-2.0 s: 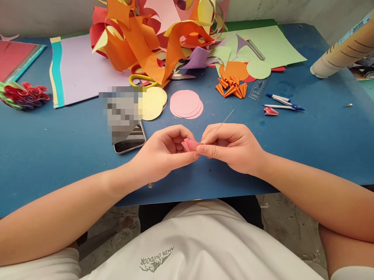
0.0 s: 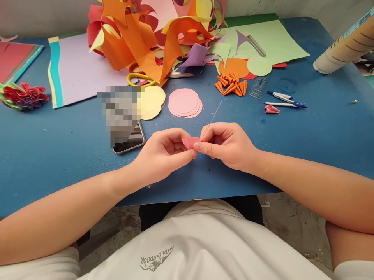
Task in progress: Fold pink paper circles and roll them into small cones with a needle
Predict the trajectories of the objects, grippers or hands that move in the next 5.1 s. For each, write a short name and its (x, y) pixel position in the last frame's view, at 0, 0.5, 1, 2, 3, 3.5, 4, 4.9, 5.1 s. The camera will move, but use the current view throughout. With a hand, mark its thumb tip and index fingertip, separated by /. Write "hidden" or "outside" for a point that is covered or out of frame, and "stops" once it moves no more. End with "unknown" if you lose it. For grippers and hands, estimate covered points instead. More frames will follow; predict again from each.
folded pink paper: (191, 143) (188, 140) (180, 130) (179, 128) (180, 132) stops
long thin needle: (211, 121) (206, 118) (193, 112) (189, 108) (202, 111) (203, 110) (203, 109) (198, 107) (198, 108)
left hand: (202, 158)/(193, 153) (200, 156)/(190, 151) (194, 142)/(184, 140) (191, 136)/(180, 140) (192, 138)/(186, 140) (192, 137)/(186, 140) (195, 140)/(189, 141) (193, 138)/(185, 144) (192, 138)/(184, 145)
right hand: (192, 151)/(203, 151) (191, 148)/(195, 147) (184, 135)/(188, 136) (183, 135)/(185, 133) (187, 134)/(188, 136) (184, 137)/(192, 136) stops

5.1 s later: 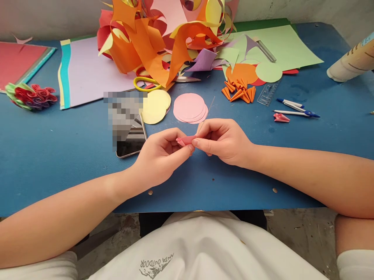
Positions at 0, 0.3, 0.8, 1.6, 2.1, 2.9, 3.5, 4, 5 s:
long thin needle: (205, 116) (204, 116) (208, 122) (206, 116) (203, 119) (204, 116) (207, 120) (206, 122) (209, 124)
left hand: (197, 147)/(189, 153) (197, 149)/(187, 157) (196, 152)/(188, 161) (194, 146)/(191, 150) (196, 149)/(188, 154) (196, 149)/(189, 154) (193, 150)/(188, 157) (194, 153)/(187, 161) (193, 149)/(187, 157)
right hand: (191, 149)/(201, 145) (191, 151)/(202, 146) (193, 155)/(204, 151) (191, 145)/(196, 144) (193, 134)/(199, 149) (191, 151)/(204, 146) (191, 156)/(206, 148) (192, 158)/(207, 150) (193, 150)/(199, 148)

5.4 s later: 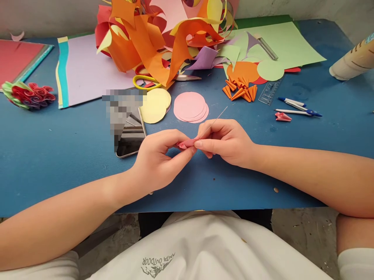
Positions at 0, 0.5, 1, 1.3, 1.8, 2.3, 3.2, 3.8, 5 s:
folded pink paper: (186, 143) (187, 142) (185, 141) (184, 139) (185, 139) (185, 141) (184, 139) (185, 140) (186, 136)
long thin needle: (213, 123) (210, 119) (212, 119) (210, 116) (210, 114) (207, 117) (211, 118) (207, 116) (211, 113)
left hand: (193, 149)/(191, 154) (194, 147)/(191, 152) (193, 145)/(193, 149) (196, 144)/(194, 149) (194, 145)/(193, 147) (193, 146)/(193, 149) (194, 146)/(191, 148) (195, 145)/(193, 147) (196, 145)/(187, 143)
right hand: (194, 148)/(201, 147) (191, 150)/(204, 146) (191, 148)/(197, 143) (192, 145)/(193, 143) (189, 142)/(195, 142) (190, 148)/(194, 145) (190, 144)/(194, 143) (190, 143)/(197, 142) (190, 144)/(194, 145)

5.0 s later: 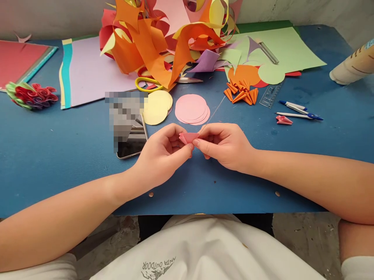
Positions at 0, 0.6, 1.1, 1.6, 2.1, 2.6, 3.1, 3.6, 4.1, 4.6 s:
folded pink paper: (188, 138) (188, 141) (188, 142) (187, 140) (189, 143) (188, 141) (187, 141) (188, 143) (190, 147) (190, 151)
long thin needle: (213, 115) (209, 115) (204, 113) (216, 122) (221, 125) (212, 118) (213, 119) (215, 121) (218, 122) (217, 123)
left hand: (198, 147)/(188, 145) (196, 150)/(193, 151) (197, 151)/(193, 151) (197, 147)/(195, 149) (199, 152)/(198, 154) (200, 149)/(193, 157) (198, 148)/(191, 155) (200, 154)/(194, 155) (195, 153)/(195, 157) (196, 156)/(194, 165)
right hand: (191, 146)/(196, 148) (190, 149)/(200, 149) (190, 151)/(200, 147) (192, 148)/(197, 146) (194, 157)/(205, 151) (192, 145)/(202, 150) (193, 154)/(197, 147) (194, 156)/(202, 149) (195, 157)/(208, 149) (194, 160)/(209, 153)

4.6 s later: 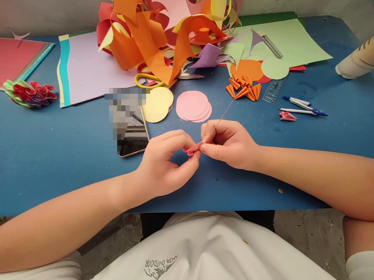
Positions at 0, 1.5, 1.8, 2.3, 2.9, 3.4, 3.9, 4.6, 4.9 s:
folded pink paper: (192, 149) (189, 140) (188, 141) (189, 140) (189, 141) (189, 142) (188, 142) (188, 144) (188, 146)
long thin needle: (220, 120) (209, 109) (214, 114) (217, 116) (217, 117) (218, 120) (217, 119) (218, 122) (220, 122)
left hand: (199, 154)/(196, 162) (198, 146)/(193, 151) (197, 146)/(194, 151) (195, 145)/(194, 148) (193, 146)/(192, 151) (194, 147)/(193, 151) stops
right hand: (196, 157)/(212, 150) (197, 144)/(192, 142) (195, 144)/(196, 144) (195, 143)/(198, 143) (195, 144)/(197, 144) (196, 146)/(200, 145) (198, 146)/(198, 146) (196, 148)/(202, 146) (200, 148)/(202, 148)

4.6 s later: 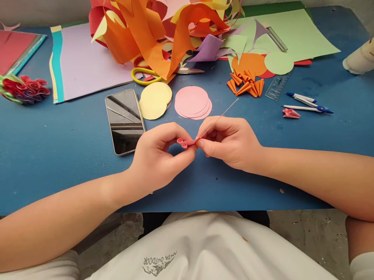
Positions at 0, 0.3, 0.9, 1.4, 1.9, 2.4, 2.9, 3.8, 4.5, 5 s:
long thin needle: (219, 119) (221, 119) (211, 104) (212, 110) (211, 107) (215, 109) (205, 106) (220, 119) (222, 118) (226, 120)
left hand: (193, 147)/(192, 151) (194, 147)/(193, 151) (201, 145)/(198, 147) (205, 150)/(196, 152) (203, 147)/(201, 148) (206, 149)/(204, 142) (205, 146)/(191, 139) (202, 154)/(192, 151) (206, 148)/(198, 151) (207, 150)/(196, 152)
right hand: (195, 147)/(201, 145) (199, 146)/(201, 147) (197, 141)/(199, 139) (201, 132)/(204, 134) (200, 134)/(203, 134) (202, 136)/(205, 137) (196, 138)/(198, 134) (198, 157)/(201, 151) (198, 156)/(201, 144) (198, 148)/(207, 146)

